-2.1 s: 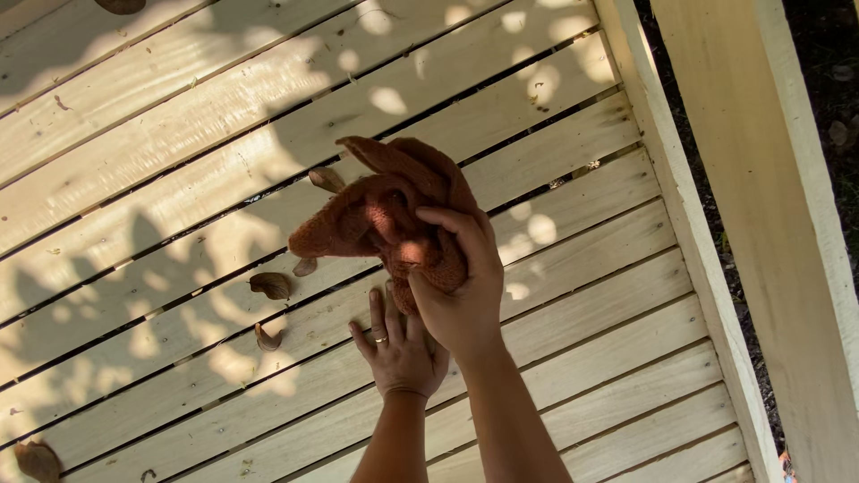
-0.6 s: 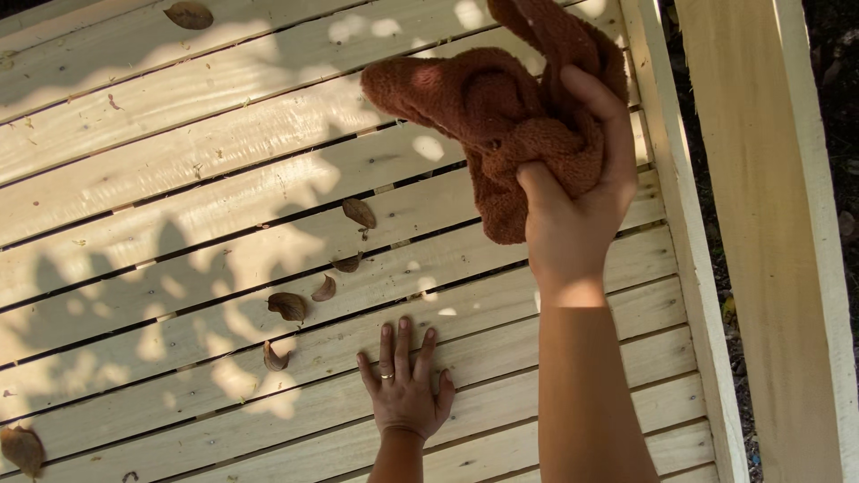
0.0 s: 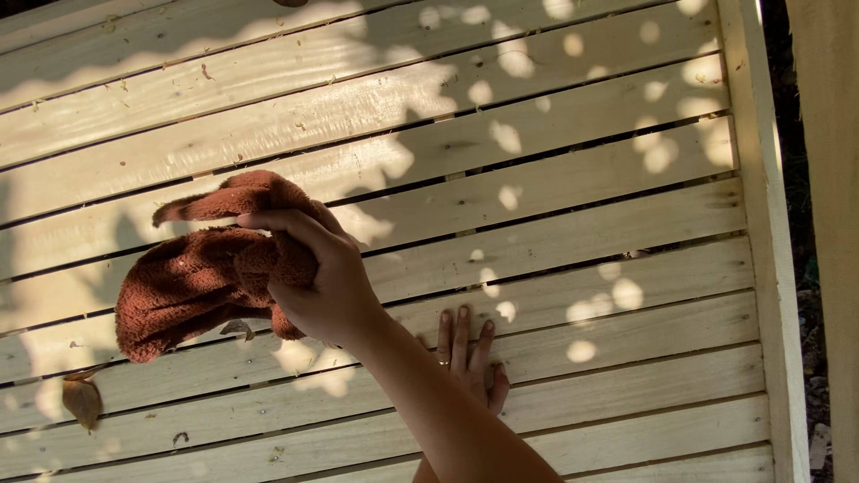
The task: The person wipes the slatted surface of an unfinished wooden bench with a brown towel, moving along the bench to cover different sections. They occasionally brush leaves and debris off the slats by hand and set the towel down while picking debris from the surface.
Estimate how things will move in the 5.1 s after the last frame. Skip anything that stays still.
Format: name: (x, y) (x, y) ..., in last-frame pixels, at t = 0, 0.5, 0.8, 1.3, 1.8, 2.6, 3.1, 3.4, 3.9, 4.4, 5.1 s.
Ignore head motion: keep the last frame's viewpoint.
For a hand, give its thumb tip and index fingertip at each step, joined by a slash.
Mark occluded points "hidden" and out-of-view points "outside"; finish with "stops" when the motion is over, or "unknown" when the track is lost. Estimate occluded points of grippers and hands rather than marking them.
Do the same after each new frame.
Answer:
brown towel: (221, 275) (555, 239) (562, 237) (564, 222) (60, 370) (92, 347) (102, 424) (58, 402) (53, 365) outside (107, 314)
large orange leaf: (82, 400) (82, 400) (82, 400) (82, 400) (33, 422) outside outside outside outside outside outside
left hand: (498, 364)/(486, 321) (510, 371)/(501, 326) (515, 370)/(507, 327) (245, 428)/(195, 425) (233, 431)/(179, 441) (233, 416)/(191, 412) (252, 401)/(214, 400) (239, 409)/(196, 406) (232, 410)/(180, 414) (275, 402)/(244, 387) (221, 417)/(166, 422)
right hand: (285, 278)/(260, 231) (538, 280)/(581, 245) (553, 278)/(595, 248) (545, 248)/(595, 224) (93, 348)/(114, 309) (125, 369)/(129, 319) (95, 444)/(98, 413) (78, 416)/(79, 372) (86, 378)/(61, 360) outside (146, 295)/(134, 300)

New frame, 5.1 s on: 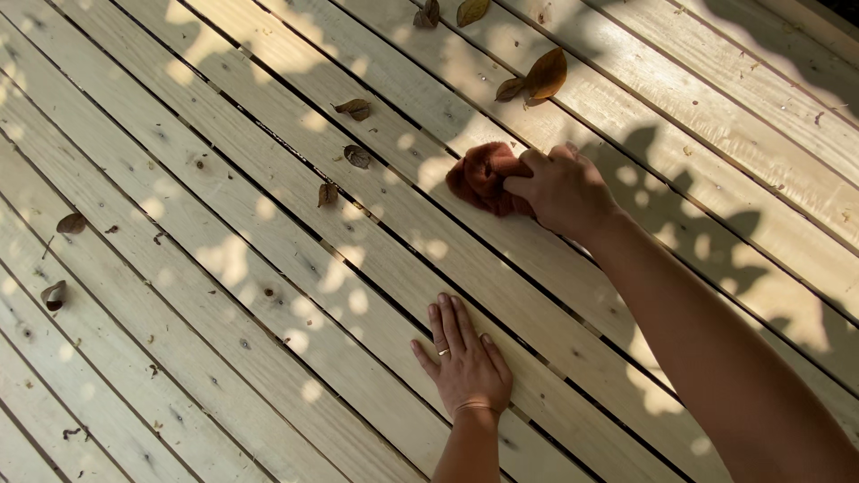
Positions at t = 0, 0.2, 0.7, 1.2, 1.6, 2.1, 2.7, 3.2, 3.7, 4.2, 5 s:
brown towel: (489, 178) (671, 8) (813, 75) (684, 59) outside outside outside outside outside outside outside
large orange leaf: (545, 75) (580, 55) (664, 7) stops
small reddish-brown leaf: (510, 90) (476, 54) stops
curled brown leaf: (427, 15) (435, 31) stops
left hand: (484, 334)/(453, 295) (481, 339)/(452, 300) (477, 350)/(468, 300) (472, 350)/(463, 307) (463, 356)/(453, 312) (646, 232)/(635, 183) (628, 251)/(615, 210) (624, 258)/(611, 216) (625, 261)/(608, 219) (622, 268)/(609, 222) (621, 261)/(604, 218)
right hand: (531, 198)/(518, 191) (628, 70)/(632, 38) (718, 134)/(733, 102) (644, 123)/(647, 85) (842, 172)/(853, 160) outside outside outside outside outside outside

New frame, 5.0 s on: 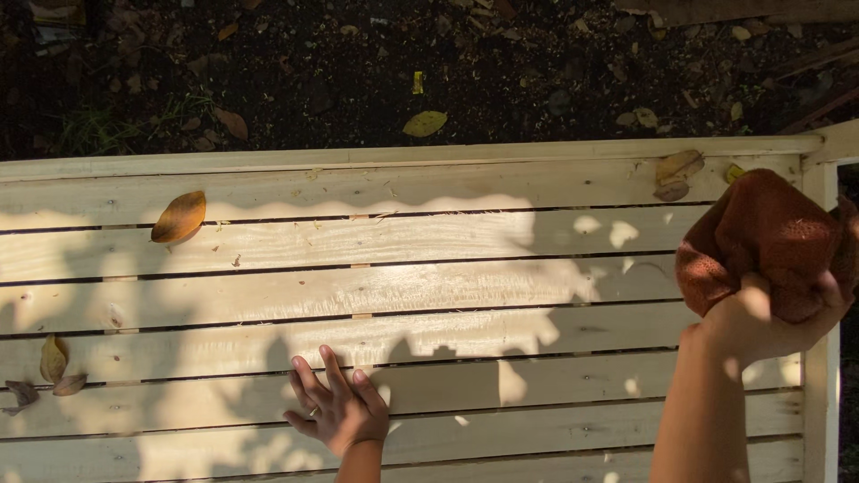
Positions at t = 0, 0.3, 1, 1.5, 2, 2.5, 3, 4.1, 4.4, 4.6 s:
brown towel: (762, 244) (686, 231) (675, 275) (659, 285) (641, 295) (772, 441) (690, 190) (688, 193) (736, 156) (748, 207)
round tan leaf: (678, 170) (678, 170) (678, 170) (518, 242) hidden hidden hidden hidden hidden hidden
left hand: (359, 369)/(323, 344) (356, 372)/(321, 348) (348, 380)/(316, 358) (506, 262)/(511, 240) (556, 247)/(554, 206) (544, 268)/(541, 226) (538, 270)/(537, 226) (543, 266)/(543, 223) stops
right hand: (752, 277)/(795, 258) (641, 252)/(673, 230) (639, 279)/(676, 282) (617, 291)/(659, 294) (606, 294)/(642, 298) (755, 448)/(803, 457) (706, 223)/(732, 201) (694, 188)/(729, 180) (752, 189)/(830, 168) (727, 209)/(772, 202)

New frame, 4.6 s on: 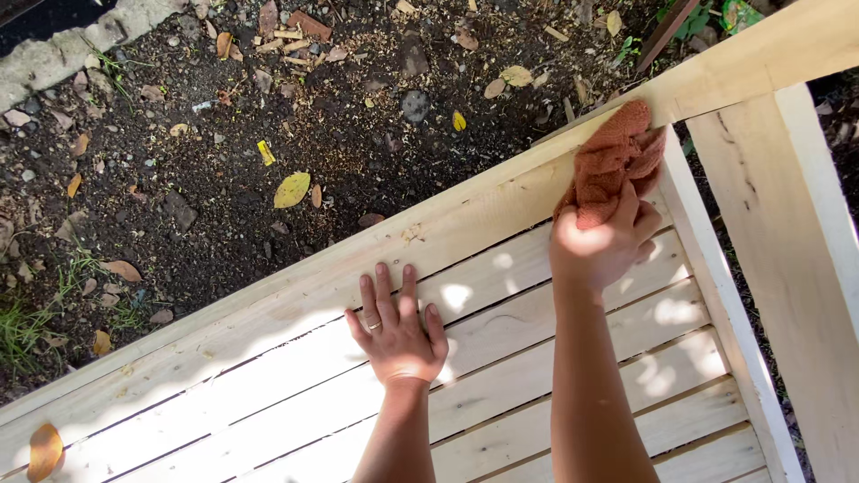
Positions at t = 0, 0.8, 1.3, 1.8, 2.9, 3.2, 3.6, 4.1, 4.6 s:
brown towel: (615, 161) (437, 203) (599, 151) stops
left hand: (427, 310)/(405, 270) (436, 301)/(398, 262) (434, 303)/(410, 264) (427, 251)/(403, 236) (475, 254)/(451, 223) (486, 259)/(475, 210) (453, 262)/(443, 231) (450, 268)/(452, 235) (448, 269)/(434, 243)
right hand: (572, 192)/(620, 162) (469, 238)/(527, 185) (486, 255)/(496, 249) (486, 251)/(497, 247) (483, 255)/(498, 252) stops

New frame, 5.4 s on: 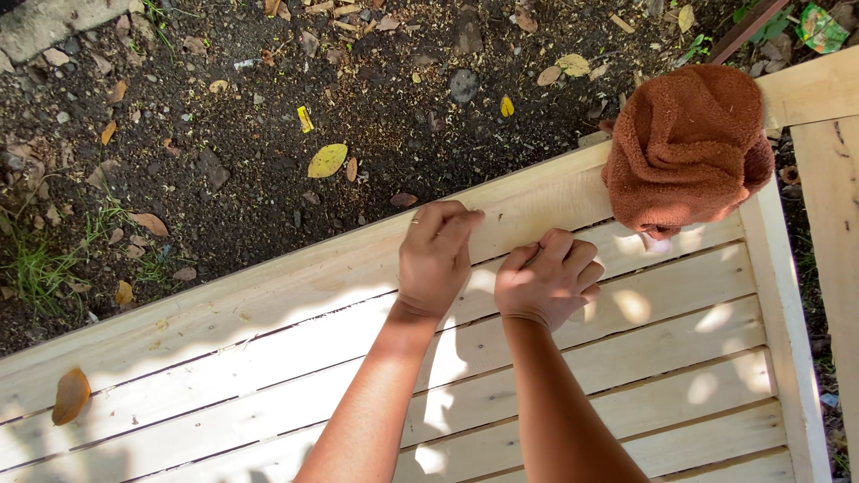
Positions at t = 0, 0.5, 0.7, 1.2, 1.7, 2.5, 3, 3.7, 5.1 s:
brown towel: (687, 148) (687, 148) (687, 148) (687, 148) (687, 148) (515, 210) (265, 302) (320, 340) (354, 294)
left hand: (466, 228)/(479, 214) (528, 241)/(518, 221) (486, 212)/(489, 197) (506, 202)/(484, 157) (604, 218)/(656, 166) (469, 274)/(474, 233) (278, 343)/(240, 316) (388, 375)/(338, 361) (265, 429)/(221, 426)
right hand: (531, 248)/(547, 245) (535, 244)/(552, 245) (534, 250)/(549, 247) (532, 248)/(547, 244) (524, 253)/(559, 244) (512, 237)/(561, 220) (615, 228)/(624, 223) (652, 188)/(649, 192) (419, 321)/(445, 278)

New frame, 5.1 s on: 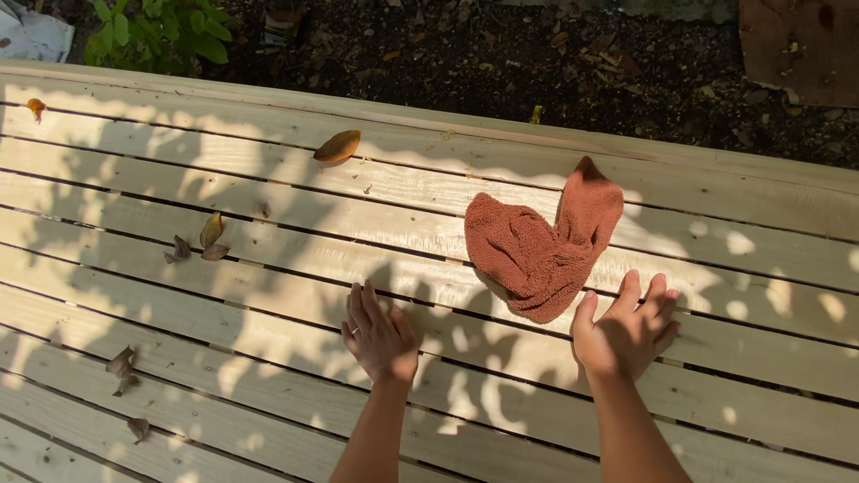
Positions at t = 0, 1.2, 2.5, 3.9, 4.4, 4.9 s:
brown towel: (541, 248) (221, 247) (489, 109) (67, 387) (336, 200) (288, 235)
yellow-brown leaf: (212, 229) (212, 229) (212, 229) (36, 333) outside outside
curled brown leaf: (179, 250) (179, 250) (179, 250) outside outside outside
left hand: (399, 310)/(371, 283) (382, 315)/(340, 297) (382, 315)/(335, 292) (388, 305)/(339, 286) (381, 295)/(334, 278) (380, 291)/(338, 267)
right hand: (588, 298)/(634, 274) (237, 223)/(229, 199) (474, 131)/(497, 107) (110, 335)/(95, 305) (301, 245)/(294, 218) (293, 247)/(289, 223)

